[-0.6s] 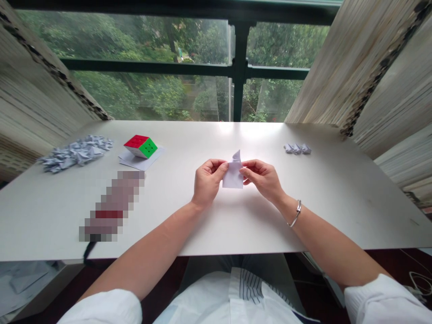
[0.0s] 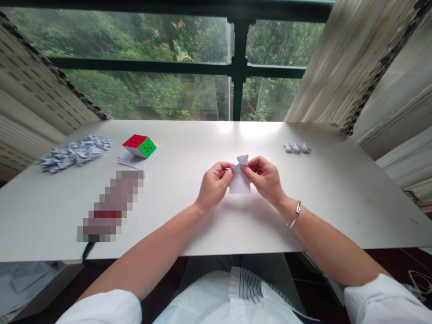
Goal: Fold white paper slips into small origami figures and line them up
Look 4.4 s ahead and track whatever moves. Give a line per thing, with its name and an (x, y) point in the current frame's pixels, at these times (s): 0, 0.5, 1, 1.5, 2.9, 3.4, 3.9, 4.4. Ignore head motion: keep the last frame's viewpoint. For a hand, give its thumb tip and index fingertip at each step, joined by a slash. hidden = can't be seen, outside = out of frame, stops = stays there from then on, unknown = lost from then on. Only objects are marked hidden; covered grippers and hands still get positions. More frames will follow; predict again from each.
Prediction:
partly folded white paper slip: (240, 177) (235, 177) (236, 182) (237, 182) (241, 189) (234, 187) (234, 180) (235, 185)
left hand: (236, 170)/(235, 169) (233, 168)/(233, 171) (237, 169)/(237, 173) (239, 171)/(239, 175) (241, 176)/(236, 181) (239, 174)/(234, 177) (246, 187)/(238, 175) (239, 173)/(235, 174)
right hand: (243, 168)/(247, 170) (239, 174)/(239, 172) (240, 172)/(240, 172) (241, 171)/(244, 174) (240, 176)/(242, 180) (241, 169)/(243, 176) (241, 174)/(244, 179) (239, 175)/(245, 179)

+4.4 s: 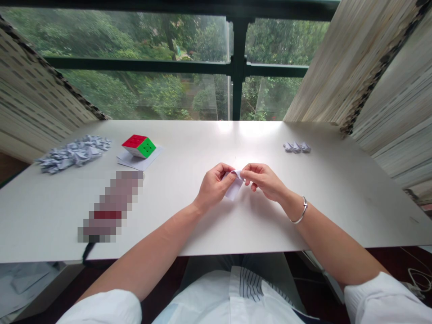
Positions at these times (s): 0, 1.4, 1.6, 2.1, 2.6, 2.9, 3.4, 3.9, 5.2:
partly folded white paper slip: (234, 184) (235, 181) (235, 182) (234, 183) (234, 184) (233, 187) (234, 187) (236, 189) (243, 189)
left hand: (238, 173)/(235, 174) (237, 175)/(236, 172) (234, 175)/(235, 174) (237, 176)/(235, 174) (234, 178)/(239, 175) (234, 178)/(235, 177) (239, 175)/(235, 176) (238, 178)/(234, 180) (241, 176)/(238, 183)
right hand: (239, 175)/(245, 179) (242, 173)/(241, 171) (242, 172)/(239, 171) (240, 174)/(239, 174) (239, 176)/(240, 175) stops

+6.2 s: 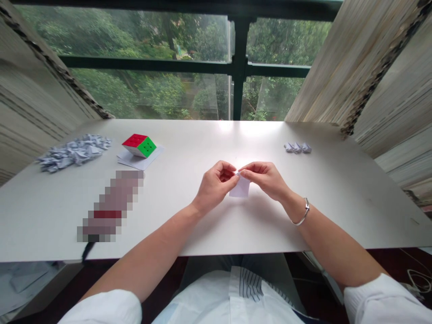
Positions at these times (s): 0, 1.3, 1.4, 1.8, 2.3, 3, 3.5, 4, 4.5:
partly folded white paper slip: (240, 184) (241, 187) (241, 188) (242, 189) (238, 166) (244, 162) (241, 159) (235, 159) (232, 159)
left hand: (240, 177)/(234, 175) (241, 178)/(240, 171) (241, 179)/(240, 171) (240, 176)/(239, 174) (230, 165)/(225, 165) (239, 172)/(239, 171) (239, 171)/(235, 173) (236, 169)/(231, 169) (239, 171)/(236, 169)
right hand: (241, 173)/(239, 174) (239, 173)/(241, 172) (239, 174)/(241, 173) (238, 176)/(241, 173) (240, 172)/(241, 172) (240, 173)/(242, 175) (237, 176)/(241, 174) (241, 170)/(244, 166) (241, 170)/(243, 171)

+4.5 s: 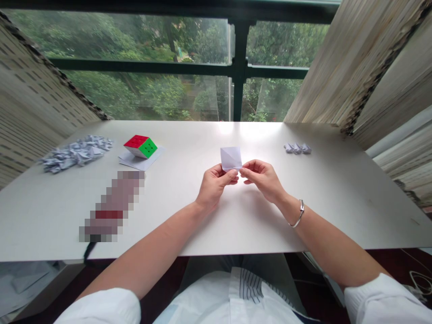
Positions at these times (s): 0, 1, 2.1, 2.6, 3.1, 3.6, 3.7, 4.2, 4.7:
left hand: (239, 172)/(236, 169) (239, 171)/(238, 171) (243, 176)/(241, 172) (243, 178)/(240, 169) (243, 177)/(242, 179) (239, 172)/(239, 172) stops

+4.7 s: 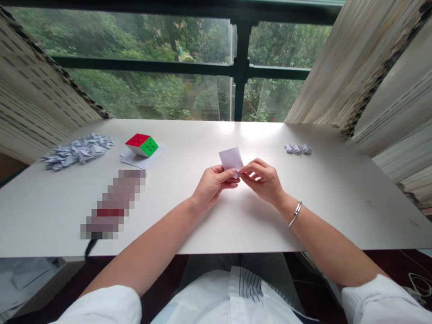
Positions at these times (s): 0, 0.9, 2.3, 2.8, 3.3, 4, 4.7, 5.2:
partly folded white paper slip: (232, 161) (231, 162) (232, 165) (231, 165) (230, 164) (231, 165) (240, 188) (235, 181)
left hand: (238, 170)/(238, 172) (238, 171)/(238, 173) (241, 175)/(237, 167) (240, 175)/(240, 176) (238, 173)/(240, 176) (238, 169)/(242, 172) (245, 182)/(245, 180) (238, 170)/(234, 173)

